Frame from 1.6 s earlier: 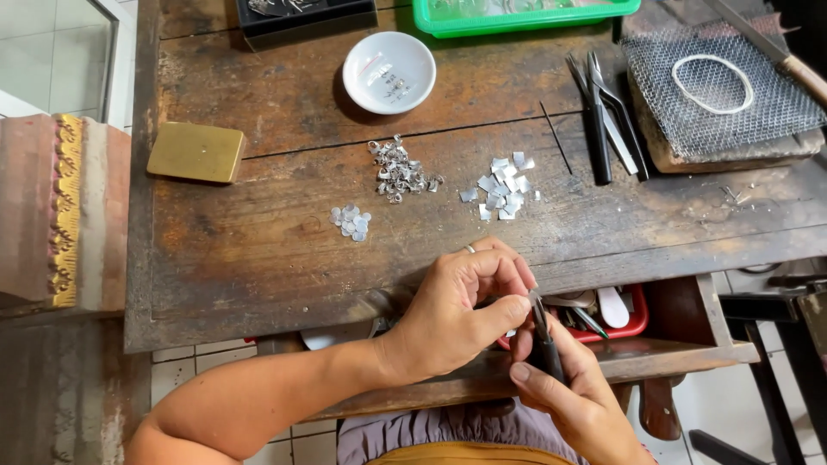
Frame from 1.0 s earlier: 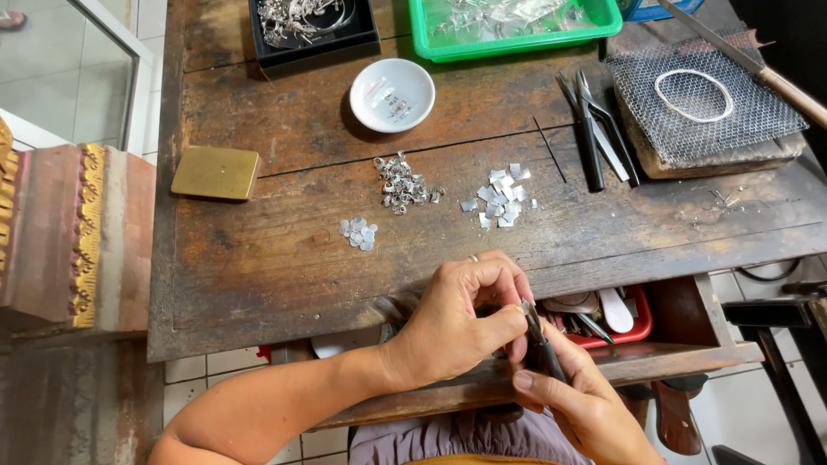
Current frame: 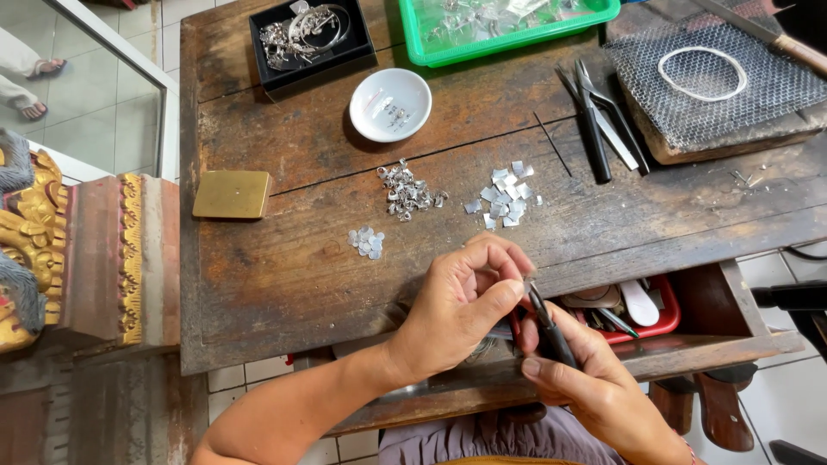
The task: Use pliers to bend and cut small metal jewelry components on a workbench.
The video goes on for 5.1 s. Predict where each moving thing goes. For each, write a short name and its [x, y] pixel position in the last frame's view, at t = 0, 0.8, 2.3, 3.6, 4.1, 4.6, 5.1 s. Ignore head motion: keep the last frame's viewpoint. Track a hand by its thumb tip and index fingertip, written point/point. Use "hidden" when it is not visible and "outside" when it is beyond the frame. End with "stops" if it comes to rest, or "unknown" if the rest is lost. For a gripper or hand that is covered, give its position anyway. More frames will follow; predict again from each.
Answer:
small flat silver piece: [527, 284] [523, 281] [522, 290] [511, 284] [505, 267] [499, 250] [493, 234]
left hand: [522, 286]/[513, 297] [520, 288]/[510, 302] [519, 299]/[506, 306] [511, 289]/[501, 296] [487, 264]/[496, 261] [489, 256]/[463, 258] [505, 250]/[491, 231]

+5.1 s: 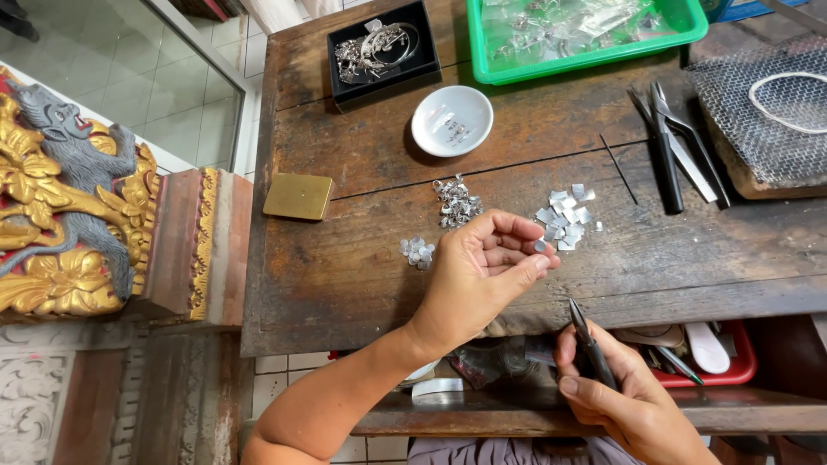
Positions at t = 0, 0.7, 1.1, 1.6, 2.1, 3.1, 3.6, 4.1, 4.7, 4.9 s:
black-handled metal snips: [591, 349] [587, 350] [590, 340] [596, 341] [601, 348] [633, 339] [642, 338] [623, 330] [575, 348] [575, 347]
small flat silver piece: [540, 245] [543, 251] [564, 280] [575, 290] [579, 294] [584, 351] [591, 352] [585, 320] [554, 299] [555, 300]
left hand: [551, 262]/[538, 242] [552, 265]/[539, 248] [568, 294]/[568, 272] [573, 299]/[584, 285] [576, 309]/[570, 293] [576, 334]/[566, 343] [585, 341]/[579, 341] [578, 318]/[573, 324] [553, 303]/[535, 310] [553, 307]/[539, 310]
right hand: [559, 379]/[563, 368] [559, 379]/[562, 369] [564, 365]/[561, 358] [568, 363]/[562, 354] [571, 365]/[567, 360] [594, 346]/[597, 348] [605, 342]/[607, 349] [589, 338]/[598, 310] [550, 366]/[537, 348] [549, 364]/[538, 349]

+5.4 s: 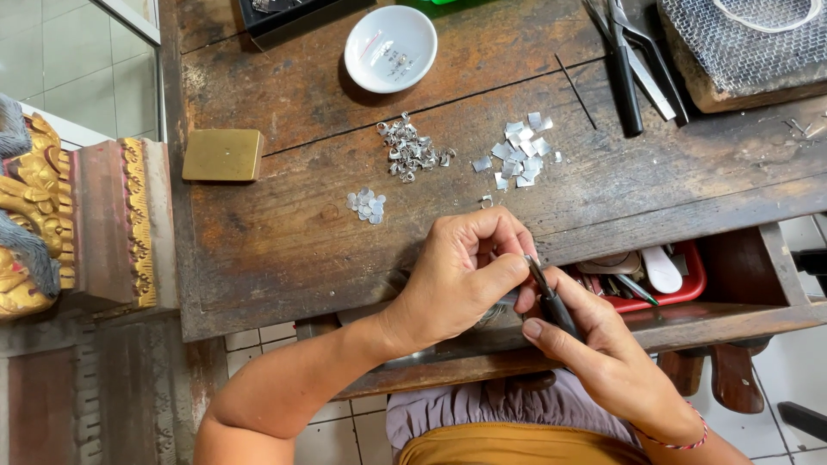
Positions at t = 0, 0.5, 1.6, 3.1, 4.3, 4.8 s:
black-handled metal snips: [553, 302] [553, 306] [558, 304] [562, 317] [581, 306] [600, 321]
left hand: [526, 263]/[513, 273] [523, 269]/[511, 277] [534, 265]/[521, 273] [528, 282]/[512, 287] [474, 209]/[475, 205] [497, 225]/[499, 235]
right hand: [524, 323]/[521, 317] [527, 328]/[526, 328] [532, 326]/[526, 316] [541, 338]/[535, 339] [558, 340]/[555, 328] [564, 335]/[560, 327]

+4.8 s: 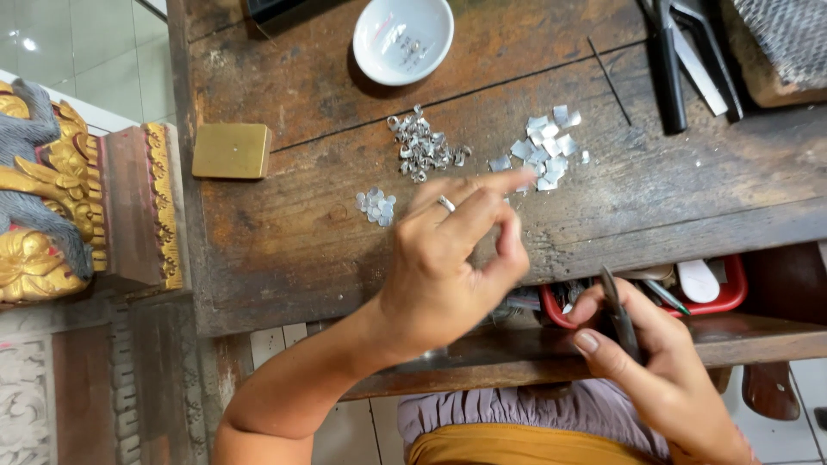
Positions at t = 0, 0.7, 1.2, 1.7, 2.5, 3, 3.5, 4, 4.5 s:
black-handled metal snips: [620, 319] [643, 265] [627, 257] [653, 193] [597, 283] [589, 294] [580, 295] [570, 293] [569, 293]
small flat silver piece: hidden [553, 264] [547, 260] [552, 250] [558, 236] [562, 244] [549, 250] [541, 247] [541, 249]
left hand: [508, 217]/[509, 229] [549, 274]/[534, 282] [543, 273]/[529, 277] [548, 257]/[520, 241] [562, 253]/[559, 229] [568, 263]/[563, 227] [544, 254]/[533, 263] [539, 251]/[523, 266] [540, 252]/[523, 267]
right hand: [580, 333]/[576, 324] [613, 258]/[621, 246] [610, 264]/[604, 248] [640, 185]/[657, 185] [567, 303]/[558, 291] [557, 308]/[551, 300] [551, 316]/[540, 297] [541, 309]/[530, 294] [541, 309]/[531, 295]

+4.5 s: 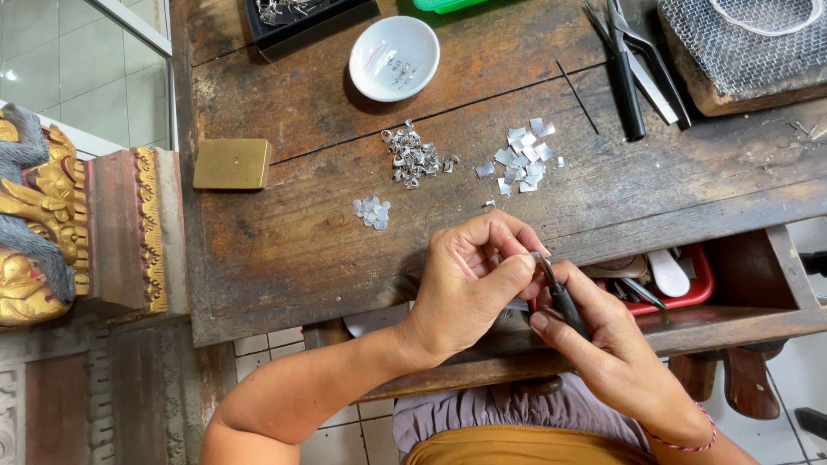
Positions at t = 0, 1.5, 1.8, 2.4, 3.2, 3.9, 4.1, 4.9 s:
small flat silver piece: [534, 256] [530, 271] [529, 275] [540, 266] [537, 268] [547, 260] [537, 263] [533, 268]
left hand: [532, 259]/[518, 272] [533, 279]/[513, 285] [527, 284]/[510, 289] [540, 270]/[527, 277] [537, 279]/[522, 282] [547, 268]/[542, 273] [537, 267]/[526, 277] [536, 278]/[517, 282]
right hand: [535, 315]/[525, 302] [539, 336]/[532, 331] [543, 342]/[537, 341] [546, 330]/[538, 323] [544, 332]/[536, 328] [544, 325]/[542, 321] [538, 328]/[533, 321] [541, 334]/[536, 333]

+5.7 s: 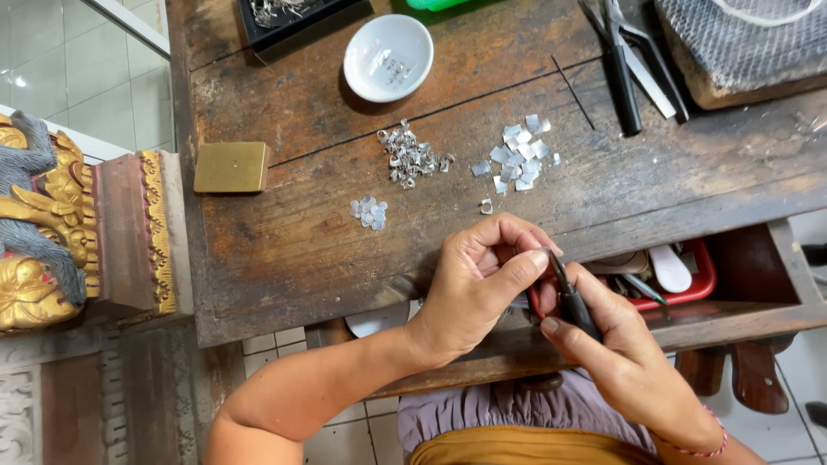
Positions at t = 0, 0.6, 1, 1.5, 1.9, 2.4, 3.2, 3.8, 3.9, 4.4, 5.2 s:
black-handled metal snips: [570, 298] [564, 301] [570, 301] [572, 303] [570, 300] [576, 303] [580, 289] [615, 305] [617, 303] [608, 303] [617, 331]
small flat silver piece: [545, 253] [532, 258] [534, 259] [539, 262] [538, 259] [539, 262] [525, 231] [515, 209] [514, 214] [519, 222] [536, 254]
left hand: [545, 257]/[538, 266] [537, 264]/[517, 277] [543, 266]/[519, 274] [539, 270]/[526, 275] [542, 267]/[523, 274] [540, 273]/[526, 274] [532, 254]/[520, 262] [527, 232]/[504, 201] [527, 234]/[514, 206] [524, 233]/[527, 205] [540, 264]/[543, 247]
right hand: [543, 319]/[547, 319] [539, 325]/[532, 317] [549, 328]/[539, 323] [558, 337]/[542, 330] [551, 328]/[538, 321] [562, 337]/[544, 328] [568, 335]/[566, 322] [587, 337]/[586, 324] [587, 335]/[586, 322] [580, 337]/[581, 323] [577, 333]/[572, 311]

